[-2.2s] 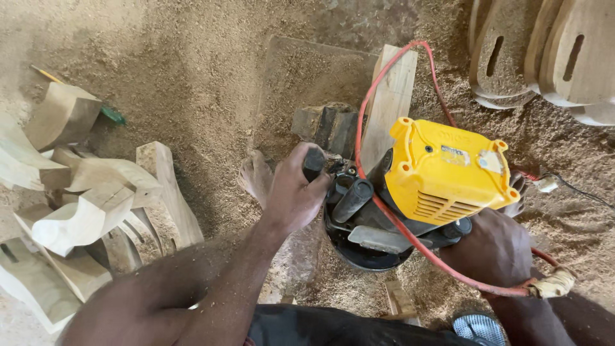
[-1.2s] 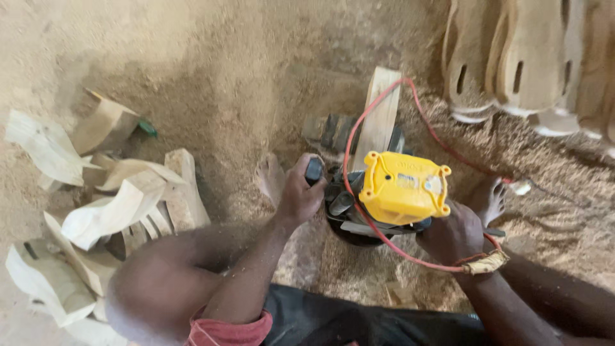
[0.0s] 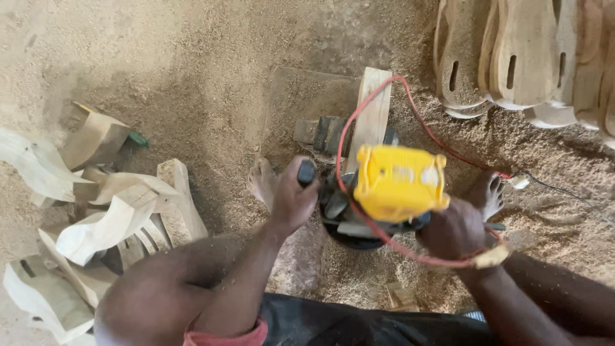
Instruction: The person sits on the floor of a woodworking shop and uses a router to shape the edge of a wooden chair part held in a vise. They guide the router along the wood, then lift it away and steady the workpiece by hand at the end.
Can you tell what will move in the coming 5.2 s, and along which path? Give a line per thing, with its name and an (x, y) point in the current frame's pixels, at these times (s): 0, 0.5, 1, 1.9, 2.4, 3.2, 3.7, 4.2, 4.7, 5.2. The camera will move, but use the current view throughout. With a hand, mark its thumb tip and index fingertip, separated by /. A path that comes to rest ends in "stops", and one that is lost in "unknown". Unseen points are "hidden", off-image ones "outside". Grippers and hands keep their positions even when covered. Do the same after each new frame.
yellow and black router with red cord: (382, 192) (389, 162) (386, 180) (389, 165) (388, 206) (389, 175) (382, 181) (389, 169) (383, 180) (389, 161)
left hand: (319, 182)/(317, 175) (326, 155)/(323, 148) (319, 172)/(320, 165) (325, 157)/(322, 151) (321, 186)/(320, 178) (328, 161)/(326, 161) (321, 170)/(316, 166) (332, 156)/(324, 153) (325, 164)/(323, 156) (329, 149)/(325, 146)
right hand: (419, 203)/(418, 189) (434, 195)/(433, 189) (424, 202)/(417, 184) (431, 199)/(435, 188) (419, 211)/(415, 195) (420, 204)/(423, 177) (421, 198)/(422, 177) (428, 195)/(426, 170) (424, 198)/(417, 186) (435, 185)/(434, 166)

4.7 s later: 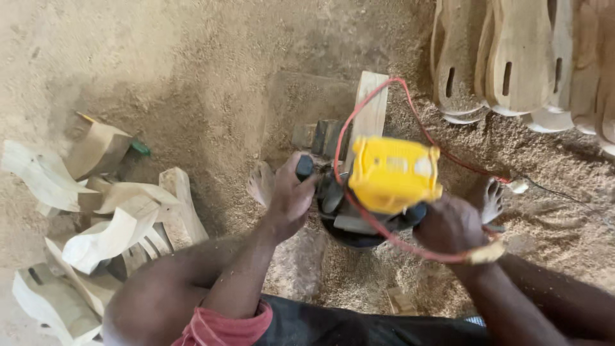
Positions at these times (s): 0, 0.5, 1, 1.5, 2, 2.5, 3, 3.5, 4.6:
yellow and black router with red cord: (378, 187) (384, 169) (386, 207) (384, 163) (384, 169) (384, 198) (386, 155) (383, 181) (386, 173)
left hand: (320, 173)/(319, 165) (324, 157)/(321, 154) (320, 188)/(318, 178) (319, 157)/(319, 146) (325, 157)/(321, 152) (322, 181)/(320, 176) (325, 147)/(321, 140) (322, 172)/(320, 167) (324, 160)/(322, 156)
right hand: (419, 205)/(413, 193) (430, 192)/(429, 173) (413, 215)/(409, 199) (428, 201)/(428, 186) (423, 194)/(423, 166) (414, 211)/(412, 199) (422, 184)/(429, 176) (415, 198)/(414, 182) (413, 193)/(420, 178)

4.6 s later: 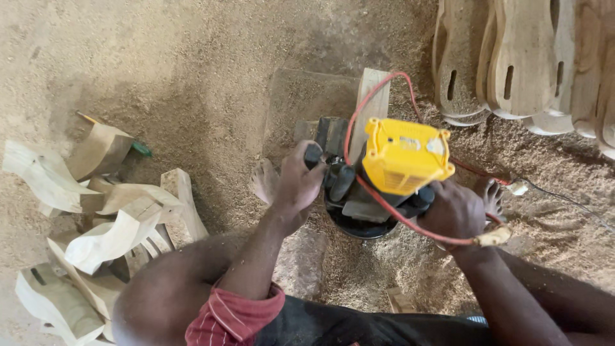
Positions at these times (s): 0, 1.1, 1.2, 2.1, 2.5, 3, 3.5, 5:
yellow and black router with red cord: (386, 176) (386, 167) (386, 179) (387, 161) (387, 199) (390, 155) (385, 197) (389, 159)
left hand: (325, 163)/(323, 158) (324, 161)/(324, 154) (326, 172)/(324, 165) (328, 153)/(321, 145) (324, 182)/(320, 175) (326, 149)/(322, 140) (323, 183)/(321, 171) (326, 147)/(323, 146)
right hand: (414, 196)/(420, 181) (426, 202)/(430, 195) (424, 194)/(419, 182) (429, 185)/(435, 167) (414, 207)/(417, 197) (426, 182)/(429, 171) (416, 203)/(416, 192) (424, 183)/(430, 165)

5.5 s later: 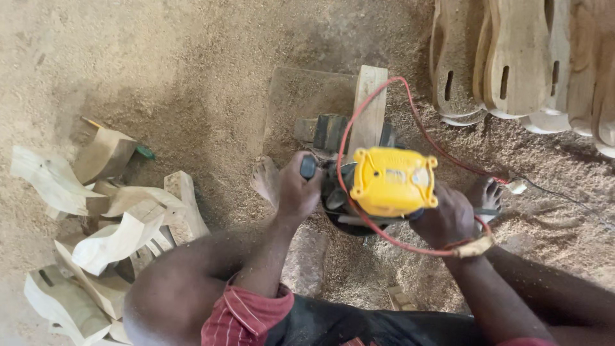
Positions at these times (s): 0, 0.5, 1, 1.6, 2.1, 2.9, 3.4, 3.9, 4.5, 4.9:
yellow and black router with red cord: (379, 189) (387, 150) (383, 171) (389, 149) (384, 167) (383, 146) (386, 185) (383, 146) (385, 179) (387, 141)
left hand: (323, 169)/(318, 168) (326, 138)/(324, 138) (321, 159)/(320, 158) (337, 123)/(325, 140) (322, 154)/(321, 153) (323, 140)/(323, 139) (323, 167)/(321, 164) (322, 139)/(320, 134) (323, 163)/(321, 160) (334, 122)/(326, 135)
right hand: (408, 195)/(411, 185) (423, 180)/(425, 174) (422, 191)/(423, 188) (427, 183)/(429, 170) (410, 190)/(414, 172) (426, 175)/(429, 168) (412, 191)/(411, 179) (424, 178)/(425, 157) (417, 197)/(415, 182) (428, 171)/(427, 138)

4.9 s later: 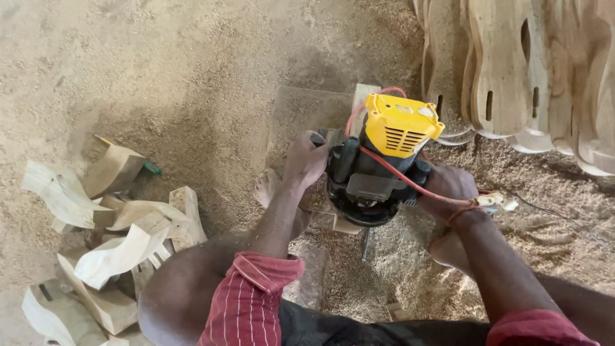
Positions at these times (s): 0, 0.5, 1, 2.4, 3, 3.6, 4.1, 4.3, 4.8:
yellow and black router with red cord: (382, 158) (379, 181) (376, 173) (378, 155) (377, 184) (378, 160) (377, 182) (376, 165) (378, 162)
left hand: (333, 140)/(326, 152) (321, 171)/(320, 168) (322, 164)/(319, 164) (322, 149)/(322, 146) (323, 173)/(319, 167) (322, 153)/(318, 147) (322, 171)/(319, 167) (320, 157)/(319, 155) (321, 155)/(319, 154)
right hand: (421, 186)/(420, 156) (416, 192)/(410, 185) (417, 195)/(406, 172) (424, 179)/(422, 154) (407, 193)/(410, 173) (414, 177)/(414, 147) (412, 190)/(408, 177) (411, 179)/(409, 167) (409, 179)/(412, 156)

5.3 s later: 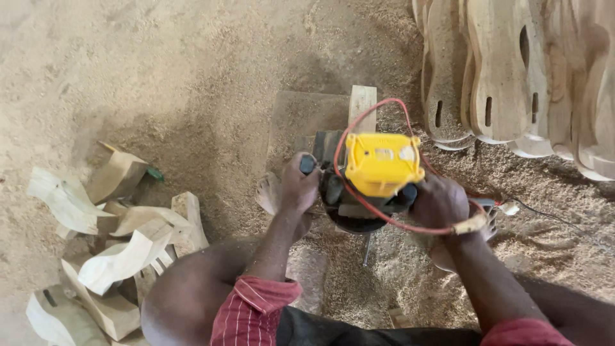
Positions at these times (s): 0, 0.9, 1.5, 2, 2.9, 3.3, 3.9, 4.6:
yellow and black router with red cord: (371, 179) (382, 193) (377, 157) (378, 194) (376, 178) (371, 171) (375, 170) (377, 150)
left hand: (321, 168)/(316, 166) (322, 180)/(321, 176) (321, 152)/(321, 149) (322, 178)/(321, 171) (320, 171)/(320, 168) (319, 162)/(317, 161) (321, 161)/(319, 157) (319, 148)/(318, 147)
right hand: (414, 184)/(410, 170) (407, 198)/(407, 186) (417, 178)/(418, 166) (403, 200)/(408, 182) (408, 185)/(406, 176) (423, 181)/(411, 163) (398, 188)/(414, 166) (418, 173)/(414, 149)

